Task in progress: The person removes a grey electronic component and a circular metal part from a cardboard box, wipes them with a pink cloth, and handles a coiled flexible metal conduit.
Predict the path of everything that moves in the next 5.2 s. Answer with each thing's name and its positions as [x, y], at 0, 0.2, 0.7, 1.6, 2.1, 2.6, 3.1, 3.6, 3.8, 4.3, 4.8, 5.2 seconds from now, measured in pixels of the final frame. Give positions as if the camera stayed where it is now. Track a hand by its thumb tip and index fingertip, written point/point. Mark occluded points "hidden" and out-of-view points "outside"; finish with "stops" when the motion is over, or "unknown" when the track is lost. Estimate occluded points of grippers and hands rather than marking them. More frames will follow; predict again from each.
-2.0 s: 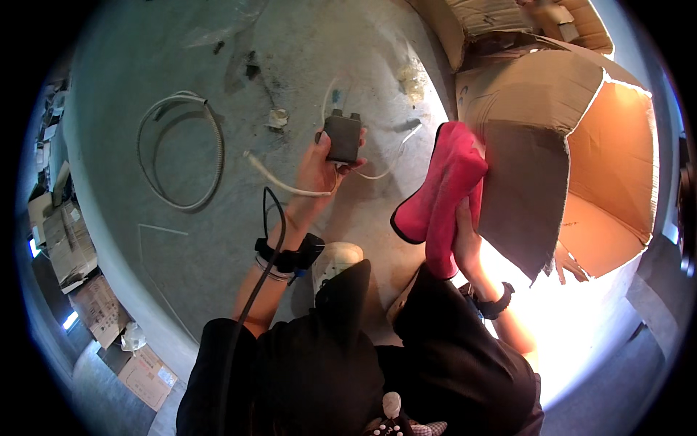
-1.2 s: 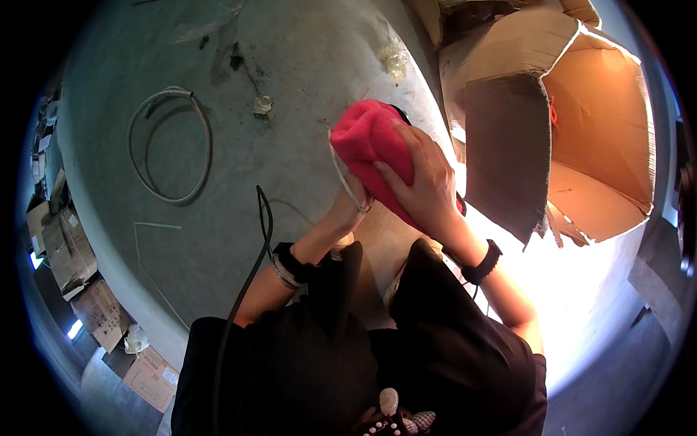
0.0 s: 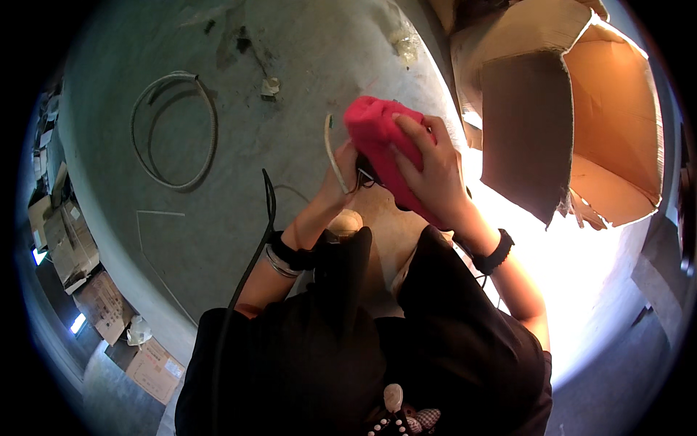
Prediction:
grey electronic component with wires: [367, 168] [374, 159] [365, 162] [400, 170] [342, 127] outside outside hidden hidden [576, 131] hidden hidden
pink cloth: [390, 144] [408, 148] [399, 154] [410, 139] [324, 72] hidden hidden outside [218, 28] [203, 46] [229, 47] [204, 54]
thin white wire: hidden [354, 115] [349, 113] [297, 75] [253, 48] [206, 24] hidden hidden hidden hidden [267, 153] [257, 126]
left hand: [359, 134]/[383, 136] [359, 137]/[384, 140] [352, 131]/[377, 134] [382, 137]/[424, 139] [296, 98]/[350, 84] unknown
right hand: [397, 147]/[399, 119] [412, 135]/[420, 108] [408, 149]/[413, 120] [431, 156]/[428, 106] [407, 204]/[396, 131] unknown

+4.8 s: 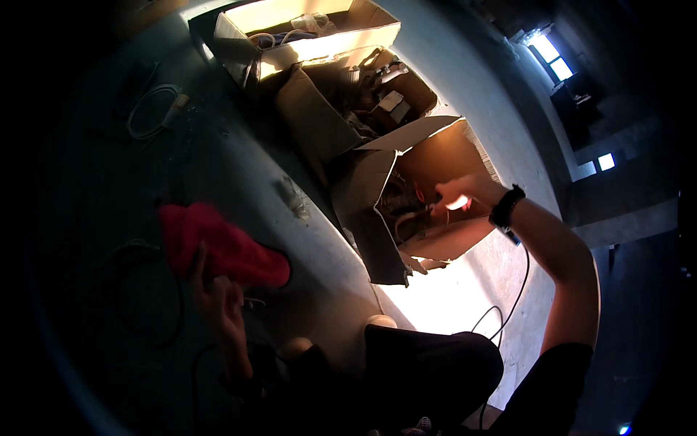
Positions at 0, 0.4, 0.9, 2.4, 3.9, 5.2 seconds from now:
pink cloth: [218, 246] [199, 248] [199, 248] [307, 259] [311, 265] [307, 257]
thin white wire: [253, 302] [242, 289] [234, 288] [285, 284] [305, 260] [312, 295]
left hand: [220, 278]/[204, 244] [199, 280]/[185, 251] [200, 280]/[189, 252] [316, 300]/[314, 289] [305, 292]/[310, 294] [299, 291]/[301, 282]
right hand: [430, 208]/[434, 191] [407, 189]/[406, 164] [413, 197]/[413, 187] [327, 306]/[326, 252] [335, 262]/[313, 263] [328, 261]/[315, 257]

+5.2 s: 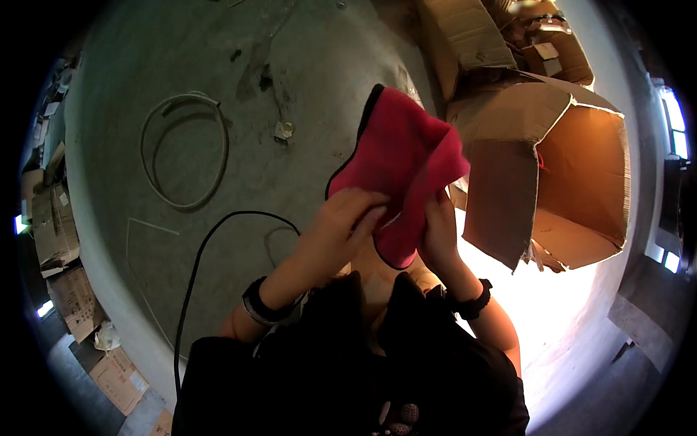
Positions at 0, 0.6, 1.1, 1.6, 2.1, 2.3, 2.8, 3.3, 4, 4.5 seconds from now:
pink cloth: [403, 169] [409, 181] [413, 191] [394, 213] [404, 233] [405, 229] [406, 207] stops
thin white wire: [390, 220] [392, 213] [394, 207] [397, 182] [305, 137] [276, 98] [383, 268] [375, 248] [247, 206] [222, 212]
left hand: [375, 208]/[384, 197] [415, 188]/[416, 174] [406, 154]/[406, 151] [401, 159]/[401, 157] [186, 69]/[197, 65] [186, 81]/[195, 79] [363, 184]/[363, 179] [393, 201]/[412, 187] [261, 128]/[289, 142] [228, 95]/[274, 81]
right hand: [426, 187]/[412, 173] [416, 214]/[409, 183] [426, 200]/[409, 177] [400, 204]/[402, 167] [411, 240]/[411, 204] [416, 232]/[416, 200] [414, 209]/[417, 186] [414, 214]/[416, 189] [427, 209]/[430, 183] [419, 216]/[420, 187]

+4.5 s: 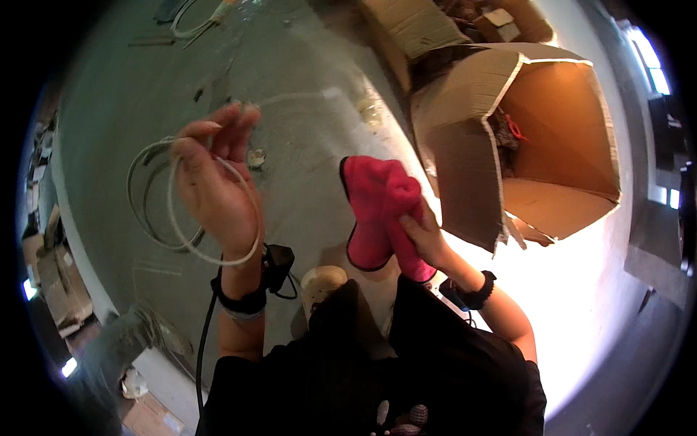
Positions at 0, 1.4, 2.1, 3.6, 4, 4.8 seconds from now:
pink cloth: [384, 213] [396, 249] [399, 220] [382, 205] [383, 213] [391, 208]
small black part: [228, 115] [228, 115] [235, 115] [363, 219] [371, 222] [377, 213]
left hand: [179, 147]/[216, 124] [425, 124]/[441, 107] [233, 120]/[229, 108] [374, 227]/[370, 203] [379, 233]/[371, 203] [391, 221]/[376, 206]
right hand: [397, 215]/[396, 186] [410, 216]/[405, 192] [422, 219]/[421, 196] [384, 220]/[386, 187] [387, 216]/[387, 192] [396, 206]/[393, 183]

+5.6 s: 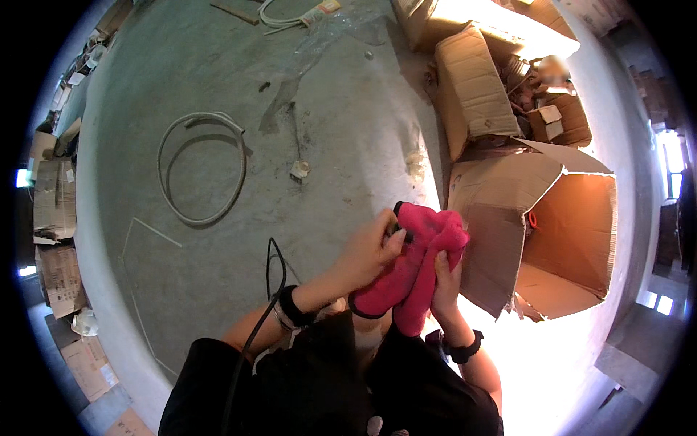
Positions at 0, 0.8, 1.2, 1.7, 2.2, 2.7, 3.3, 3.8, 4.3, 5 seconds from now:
pink cloth: [416, 259] [416, 246] [412, 245] [428, 270] [434, 259] [430, 253] [430, 229] [444, 241] [426, 255] [443, 264]
left hand: [408, 238]/[398, 234] [524, 294]/[523, 266] [510, 275]/[521, 221] [447, 199]/[447, 195] [442, 204]/[448, 205] [446, 197]/[453, 200] [426, 180]/[433, 177] [419, 181]/[427, 180] [471, 222]/[462, 195] [521, 238]/[525, 206]
right hand: [436, 253]/[434, 235] [429, 266]/[430, 245] [432, 255]/[430, 234] [449, 239]/[461, 220] [449, 238]/[464, 218] [436, 231]/[448, 212] [446, 216]/[451, 208] [464, 225]/[457, 222] [442, 237]/[439, 222] [457, 248]/[453, 232]

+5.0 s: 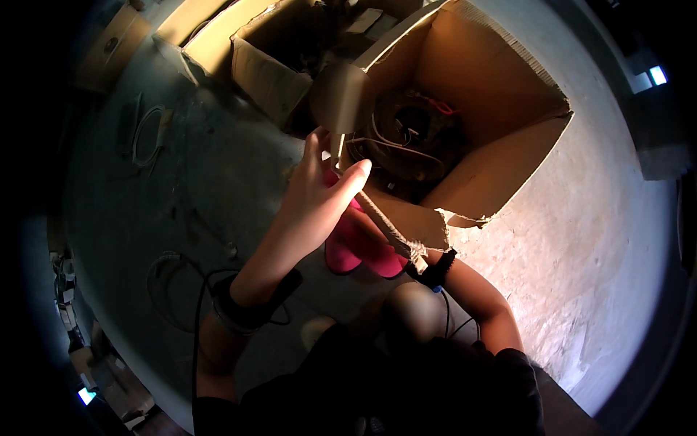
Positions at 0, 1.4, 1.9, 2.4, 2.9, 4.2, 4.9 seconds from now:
pink cloth: [357, 240] [457, 245] [437, 253] [466, 280] [456, 279] [478, 281] [471, 282]
open cardboard box with torn flap: [441, 131] [436, 131] [396, 141] [367, 174] [371, 170] [355, 178] [355, 178]
circular metal part with wires: [412, 136] [394, 151] [361, 160] [342, 173] [370, 163] [357, 167] [357, 164]
left hand: [362, 166]/[349, 130] [311, 151]/[304, 132] [233, 161]/[231, 137] [190, 205]/[200, 178] [295, 114]/[288, 106] [320, 142]/[304, 136] [330, 110]/[319, 123]
right hand: [356, 216]/[344, 205] [446, 233]/[444, 213] [439, 242]/[435, 224] [445, 267]/[440, 252] [430, 266]/[423, 250] [448, 259]/[447, 239] [446, 261]/[446, 244]

